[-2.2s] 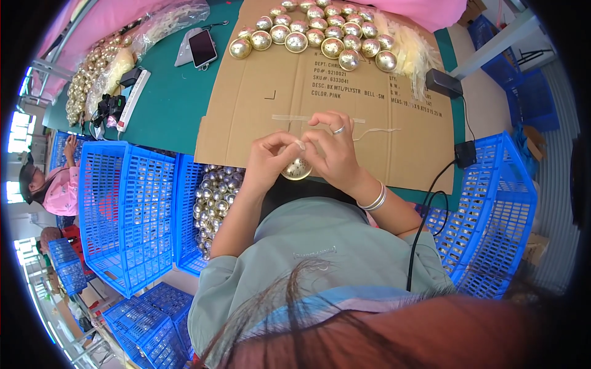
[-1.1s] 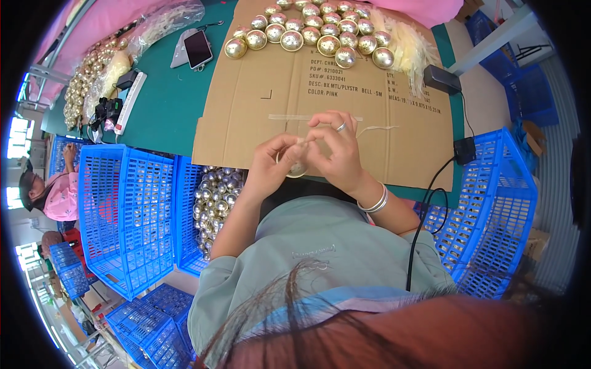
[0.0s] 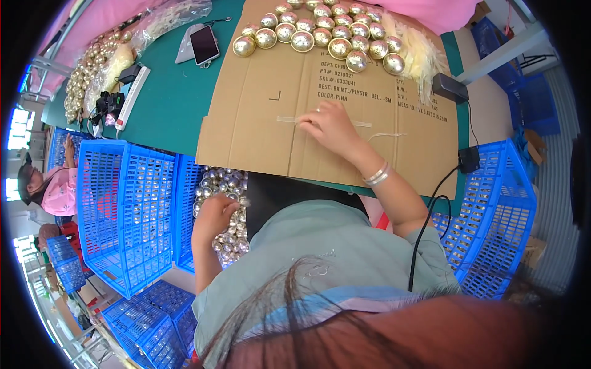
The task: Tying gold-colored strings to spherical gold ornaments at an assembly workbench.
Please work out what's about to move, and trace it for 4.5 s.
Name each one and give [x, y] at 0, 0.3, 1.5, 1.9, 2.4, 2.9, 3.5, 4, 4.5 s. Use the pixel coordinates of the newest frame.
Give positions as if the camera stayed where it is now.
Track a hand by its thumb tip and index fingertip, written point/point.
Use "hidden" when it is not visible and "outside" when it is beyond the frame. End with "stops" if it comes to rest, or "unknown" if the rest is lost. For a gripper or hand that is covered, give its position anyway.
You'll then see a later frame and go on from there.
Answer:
gold ball ornament: [244, 46] [244, 46] [297, 137] [306, 141] [301, 143] [302, 153] [293, 143] [295, 155] [288, 154]
pale gold ribbon string: [297, 120] [341, 115] [315, 131] [318, 131] [316, 134] [338, 137] [327, 125] [305, 131] [309, 134]
left hand: [239, 204]/[235, 200] [251, 89]/[236, 66] [276, 123]/[292, 118] [293, 137]/[291, 121] [305, 147]/[301, 125] [304, 143]/[306, 141] [282, 128]/[281, 129] [303, 134]/[307, 130] [297, 135]/[297, 136]
right hand: [300, 135]/[303, 130] [293, 121]/[299, 119] [319, 134]/[321, 134] [321, 133]/[324, 135] [319, 137]/[318, 137] [313, 148]/[311, 145] [345, 113]/[337, 115] [306, 126]/[302, 129] [321, 134]/[317, 120]

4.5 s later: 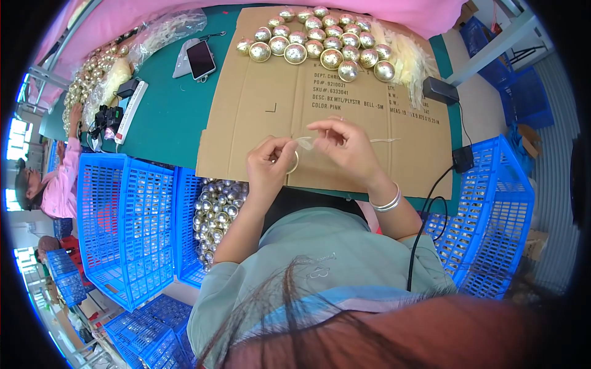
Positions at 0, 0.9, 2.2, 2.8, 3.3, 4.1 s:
gold ball ornament: [286, 161] [293, 159] [287, 170] [288, 166] [293, 176] [292, 175]
pale gold ribbon string: [305, 142] [305, 147] [286, 140] [300, 147] [299, 154] [295, 153]
left hand: [294, 144]/[293, 144] [295, 148]/[295, 146] [292, 150]/[291, 151] [294, 149]/[293, 150] [298, 159]/[300, 158] [296, 159]/[298, 158]
right hand: [317, 141]/[312, 128] [317, 151]/[313, 147] [301, 161]/[297, 155] [302, 156]/[305, 148] [308, 158]/[309, 152] [311, 158]/[313, 153]

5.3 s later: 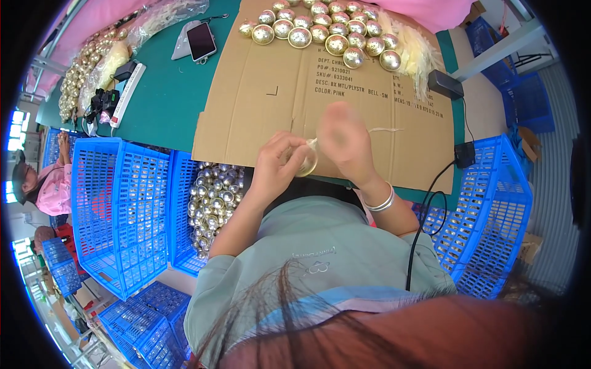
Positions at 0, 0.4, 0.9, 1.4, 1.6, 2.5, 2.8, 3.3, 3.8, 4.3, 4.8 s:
gold ball ornament: [303, 161] [282, 174] [271, 199] [251, 218] hidden hidden hidden hidden hidden hidden hidden
gold ball ornament: [354, 57] [354, 57] [354, 57] [354, 57] [354, 57] [331, 107] [305, 133] [297, 144] [300, 145] [295, 149] [282, 141]
pale gold ribbon string: [312, 143] [305, 139] [291, 174] [277, 193] hidden hidden hidden hidden hidden hidden hidden
pale gold ribbon string: [377, 129] [377, 129] [377, 129] [377, 129] [329, 133] [369, 104] [366, 113] [308, 128] [314, 131] [308, 136] [330, 123]
left hand: [307, 149]/[305, 146] [294, 148]/[295, 148] [285, 173]/[282, 177] [259, 194]/[258, 197] [215, 210]/[210, 203] [336, 103]/[339, 95] [314, 128]/[315, 127] [302, 149]/[297, 123] [309, 153]/[305, 128] [303, 142]/[303, 138] [287, 133]/[288, 132]
right hand: [324, 138]/[326, 135] [317, 148]/[319, 135] [293, 177]/[295, 169] [313, 171]/[313, 168] [339, 138]/[340, 134] [366, 112]/[362, 113] [325, 128]/[326, 125] [311, 138]/[312, 135] [318, 140]/[318, 139] [315, 144]/[315, 139] [380, 114]/[372, 103]

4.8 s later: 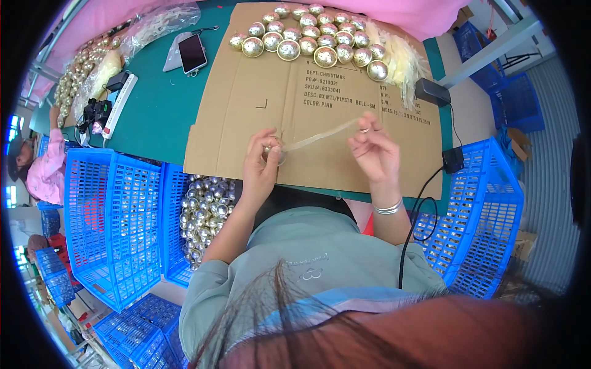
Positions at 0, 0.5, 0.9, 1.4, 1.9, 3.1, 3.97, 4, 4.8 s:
gold ball ornament: [273, 154] [302, 170] [293, 170] [288, 174] [292, 176] [286, 168] [286, 175] [286, 175] [277, 170]
pale gold ribbon string: [319, 137] [302, 149] [300, 151] [302, 158] [306, 161] [292, 137] [293, 157] [293, 157] [290, 151]
left hand: [278, 146]/[279, 145] [297, 145]/[298, 141] [293, 147]/[297, 145] [295, 157]/[287, 147] [302, 162]/[293, 153] [291, 144]/[297, 144] [295, 152]/[299, 153] [295, 153]/[300, 154] [289, 154]/[289, 154]
right hand: [369, 125]/[361, 115] [302, 150]/[297, 152] [301, 154]/[299, 152] [310, 157]/[304, 150] [311, 161]/[309, 159] [302, 158]/[300, 155] [300, 155]/[300, 152] [300, 157]/[300, 153] [296, 161]/[300, 150]

